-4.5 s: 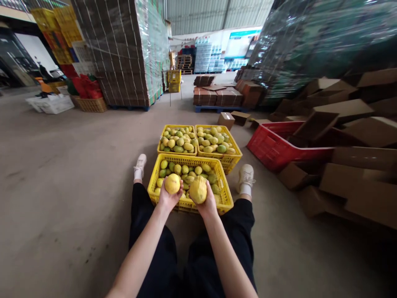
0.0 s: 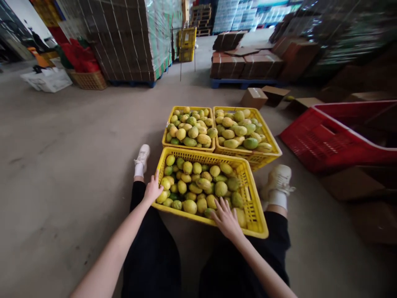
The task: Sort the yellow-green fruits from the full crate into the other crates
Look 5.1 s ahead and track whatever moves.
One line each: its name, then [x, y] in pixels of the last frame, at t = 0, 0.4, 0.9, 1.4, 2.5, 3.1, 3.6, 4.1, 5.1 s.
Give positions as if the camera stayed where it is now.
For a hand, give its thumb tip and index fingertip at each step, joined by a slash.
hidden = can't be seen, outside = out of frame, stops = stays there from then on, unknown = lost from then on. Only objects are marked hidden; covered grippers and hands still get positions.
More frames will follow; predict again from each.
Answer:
bumpy green fruit: [176, 205] [176, 205] [176, 205] [179, 204] [142, 272] outside outside [165, 236] [162, 167]
left hand: [161, 185]/[158, 170] [159, 185]/[157, 170] [172, 197]/[177, 194] [180, 198]/[181, 198] [138, 227]/[159, 242] [139, 275]/[182, 256] [133, 245]/[147, 243] [163, 198]/[173, 186] [160, 162]/[165, 157]
right hand: [214, 210]/[215, 199] [211, 211]/[210, 213] [211, 212]/[210, 214] [210, 212]/[209, 213] [214, 209]/[210, 206] [229, 255]/[226, 240] [220, 275]/[209, 261] [233, 271]/[224, 258] [193, 188]/[186, 185]

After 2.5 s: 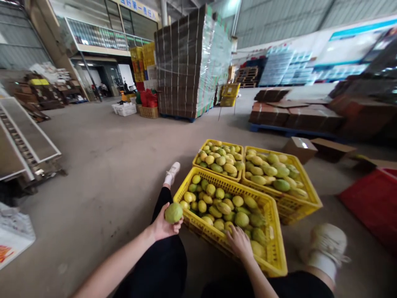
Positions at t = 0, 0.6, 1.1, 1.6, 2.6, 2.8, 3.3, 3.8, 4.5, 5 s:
bumpy green fruit: [174, 213] [181, 218] [164, 214] [191, 195] [193, 170] [195, 172] [199, 170] [201, 178] [204, 192] [207, 196]
ridged yellow-green fruit: [223, 208] [223, 208] [223, 208] [223, 208] hidden hidden [217, 198] [228, 201] [237, 214] [234, 211]
left hand: [170, 201]/[180, 217] [178, 200]/[199, 206] [170, 200]/[178, 202] [191, 186]/[199, 182] [190, 171]/[195, 169] [192, 172]/[196, 171] [196, 169]/[201, 170] unknown
right hand: [229, 229]/[226, 227] [234, 258]/[234, 250] [222, 264]/[214, 255] [234, 268]/[228, 260] [212, 209]/[206, 205] [214, 211]/[207, 207] [214, 203]/[220, 195] [223, 202]/[234, 195] [245, 201]/[234, 201] [240, 201]/[235, 199]

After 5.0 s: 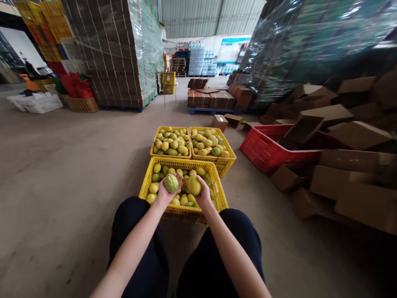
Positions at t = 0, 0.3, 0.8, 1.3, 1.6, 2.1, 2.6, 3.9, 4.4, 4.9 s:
bumpy green fruit: [171, 183] [181, 190] [181, 190] [190, 184] [201, 184] [195, 190] [194, 189] [194, 189] [193, 188] [191, 183]
ridged yellow-green fruit: [194, 185] [193, 181] [187, 179] [177, 183] [170, 185] [172, 184] [174, 186] [174, 187] [176, 189] [172, 181]
left hand: [169, 177]/[173, 172] [178, 183]/[181, 177] [179, 181]/[180, 183] [170, 174]/[179, 176] [165, 173]/[170, 172] [169, 174]/[172, 172] [170, 178]/[170, 173] [172, 177]/[175, 178] [175, 178]/[176, 178] [166, 176]/[173, 174]
right hand: [196, 176]/[193, 176] [189, 177]/[191, 174] [182, 183]/[180, 178] [186, 185]/[185, 179] [205, 175]/[199, 176] [199, 175]/[192, 183] [196, 177]/[191, 183] [196, 178]/[192, 179] [194, 177]/[189, 175] [195, 180]/[194, 175]

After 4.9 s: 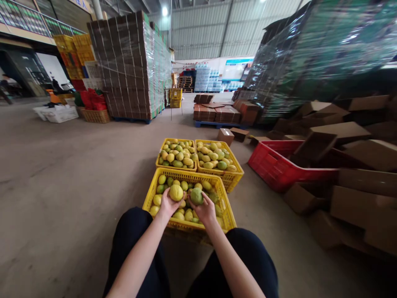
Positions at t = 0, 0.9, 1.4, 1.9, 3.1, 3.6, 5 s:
bumpy green fruit: [196, 196] [196, 196] [195, 197] [196, 200] [196, 212] [213, 187] [207, 188]
ridged yellow-green fruit: [176, 193] [174, 193] [176, 192] [176, 193] [176, 194] [177, 175] [180, 184]
left hand: [170, 187]/[177, 186] [169, 189]/[176, 188] [171, 184]/[178, 183] [173, 185]/[177, 182] [172, 187]/[184, 190] [174, 168]/[184, 171] [179, 174]/[181, 173]
right hand: [200, 193]/[199, 188] [202, 189]/[194, 193] [199, 191]/[197, 188] [197, 192]/[194, 189] [191, 199]/[190, 199] [211, 176]/[208, 181] [209, 179]/[204, 179]

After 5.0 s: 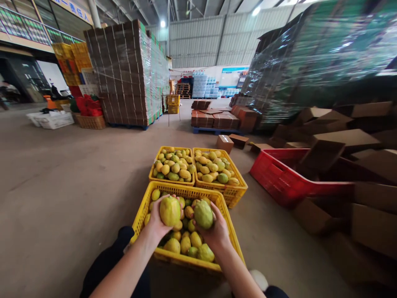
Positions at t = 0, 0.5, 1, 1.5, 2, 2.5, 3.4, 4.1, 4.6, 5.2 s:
bumpy green fruit: [203, 214] [193, 204] [183, 204] [175, 204] [172, 198] [172, 198] [167, 204] [171, 214] [171, 218] [169, 201]
ridged yellow-green fruit: [170, 210] [180, 213] [179, 220] [179, 223] [204, 207] [202, 211] [209, 215] [200, 222] [200, 226] [193, 204]
left hand: [169, 197]/[171, 196] [177, 199]/[183, 191] [177, 199]/[180, 197] [171, 198]/[177, 201] [167, 189]/[175, 187] [166, 190]/[173, 186] [162, 189]/[168, 191] [172, 198]/[170, 201] [167, 199]/[169, 202] [162, 195]/[167, 191]
right hand: [206, 202]/[199, 202] [191, 208]/[193, 193] [168, 230]/[178, 203] [171, 235]/[179, 207] [208, 200]/[203, 198] [207, 199]/[199, 199] [215, 197]/[202, 202] [199, 205]/[199, 208] [196, 206]/[198, 212] [199, 200]/[194, 194]

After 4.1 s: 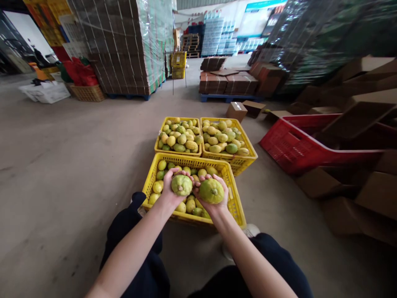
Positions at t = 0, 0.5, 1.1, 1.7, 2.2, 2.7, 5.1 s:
bumpy green fruit: [181, 185] [181, 188] [178, 172] [171, 170] [172, 170] [176, 175] [174, 130]
ridged yellow-green fruit: [211, 191] [210, 194] [203, 174] [208, 172] [206, 177] [210, 184] [253, 188]
left hand: [181, 169]/[180, 172] [176, 170]/[178, 173] [171, 166]/[176, 162] [164, 163]/[172, 162] [166, 162]/[171, 161] [168, 165]/[176, 157] [177, 138]/[174, 138]
right hand: [210, 175]/[210, 178] [207, 176]/[209, 182] [210, 170]/[204, 164] [216, 168]/[204, 163] [212, 171]/[203, 171] [213, 169]/[203, 167] [253, 176]/[250, 175]

